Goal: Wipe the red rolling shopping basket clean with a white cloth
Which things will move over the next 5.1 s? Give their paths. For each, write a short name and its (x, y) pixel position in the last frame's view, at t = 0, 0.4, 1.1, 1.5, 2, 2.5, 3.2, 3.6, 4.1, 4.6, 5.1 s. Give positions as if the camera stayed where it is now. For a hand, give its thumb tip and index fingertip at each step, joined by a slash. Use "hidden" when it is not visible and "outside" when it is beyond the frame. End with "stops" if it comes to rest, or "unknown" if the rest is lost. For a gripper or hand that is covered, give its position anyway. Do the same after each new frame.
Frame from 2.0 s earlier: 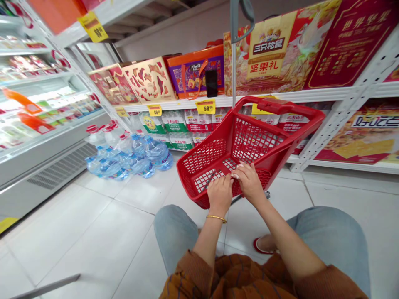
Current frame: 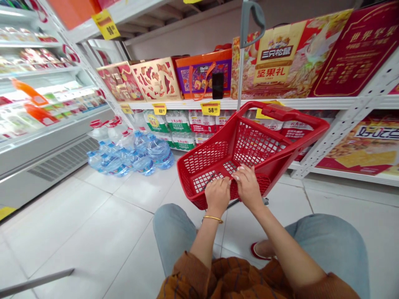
red rolling shopping basket: (243, 158) (241, 158) (235, 159) (233, 160) (231, 160) (229, 160) (229, 160) (227, 161) (234, 159) (232, 163) (238, 160)
small white cloth: (237, 177) (240, 174) (238, 172) (237, 171) (239, 172) (254, 165) (244, 170) (244, 169) (247, 164) (257, 156) (278, 142)
left hand: (229, 182)/(228, 179) (226, 182)/(226, 179) (216, 180)/(216, 178) (231, 176)/(233, 165) (234, 176)/(235, 168) (233, 176)/(236, 168) (235, 176)/(236, 167) (235, 175)/(236, 167) (241, 169)/(244, 164) (237, 170)/(244, 162) (243, 164)/(249, 156)
right hand: (238, 177)/(233, 174) (240, 174)/(236, 172) (239, 175)/(233, 169) (242, 174)/(232, 167) (241, 173)/(236, 167) (255, 166)/(251, 162) (246, 171)/(241, 164) (245, 171)/(240, 164) (248, 169)/(244, 162) (258, 166)/(252, 159) (274, 153)/(278, 141)

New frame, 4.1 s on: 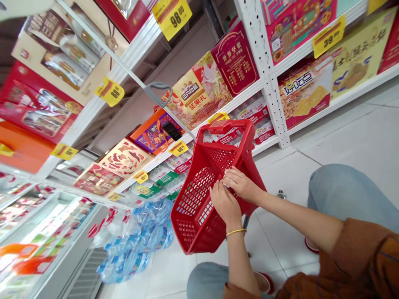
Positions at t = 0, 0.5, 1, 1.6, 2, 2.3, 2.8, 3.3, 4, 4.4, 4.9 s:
red rolling shopping basket: (213, 184) (216, 187) (219, 181) (224, 173) (226, 172) (226, 171) (227, 169) (223, 170) stops
small white cloth: (225, 181) (228, 169) (232, 148) (238, 167) (234, 162) (237, 164) (236, 165) (245, 171) (243, 175) (247, 177) (241, 172)
left hand: (224, 189)/(224, 182) (224, 190)/(225, 178) (225, 181)/(225, 171) (227, 176)/(227, 162) (226, 178)/(226, 162) (225, 177)/(226, 161) (227, 176)/(228, 160) (232, 183)/(237, 172) (231, 186)/(237, 174) (231, 186)/(237, 174) (236, 186)/(238, 175)
right hand: (228, 185)/(222, 181) (235, 175)/(226, 173) (237, 158)/(231, 148) (236, 170)/(238, 159) (231, 172)/(234, 160) (238, 173)/(236, 162) (234, 174)/(235, 163) (242, 180)/(245, 168) (243, 181)/(242, 173) (248, 181)/(246, 173) (240, 178)/(240, 172)

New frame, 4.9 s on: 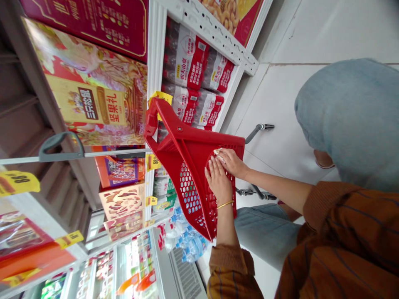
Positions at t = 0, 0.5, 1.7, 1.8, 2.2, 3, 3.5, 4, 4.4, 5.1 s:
small white cloth: (218, 153) (231, 155) (232, 156) (232, 156) (225, 162) (226, 170) (225, 151) (222, 170) (217, 156) (216, 156)
left hand: (220, 173)/(216, 159) (223, 172)/(219, 159) (220, 176)/(220, 162) (220, 176)/(220, 161) (220, 176)/(218, 162) (219, 178)/(219, 164) (220, 180)/(218, 166) (218, 185)/(217, 170) (218, 185)/(215, 170) (217, 186)/(213, 172)
right hand: (220, 160)/(215, 153) (231, 156)/(227, 150) (234, 158)/(230, 152) (233, 159)/(230, 152) (224, 167)/(220, 154) (230, 179)/(222, 174) (227, 164)/(222, 153) (225, 181)/(218, 172) (220, 168)/(215, 158) (217, 180)/(215, 166)

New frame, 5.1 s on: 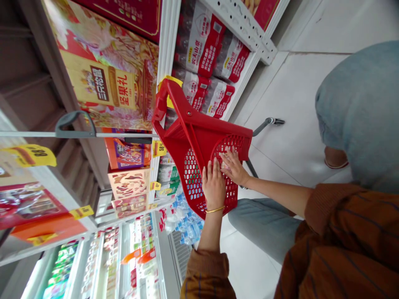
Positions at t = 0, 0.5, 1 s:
right hand: (222, 169)/(221, 155) (222, 157)/(220, 143) (225, 165)/(220, 155)

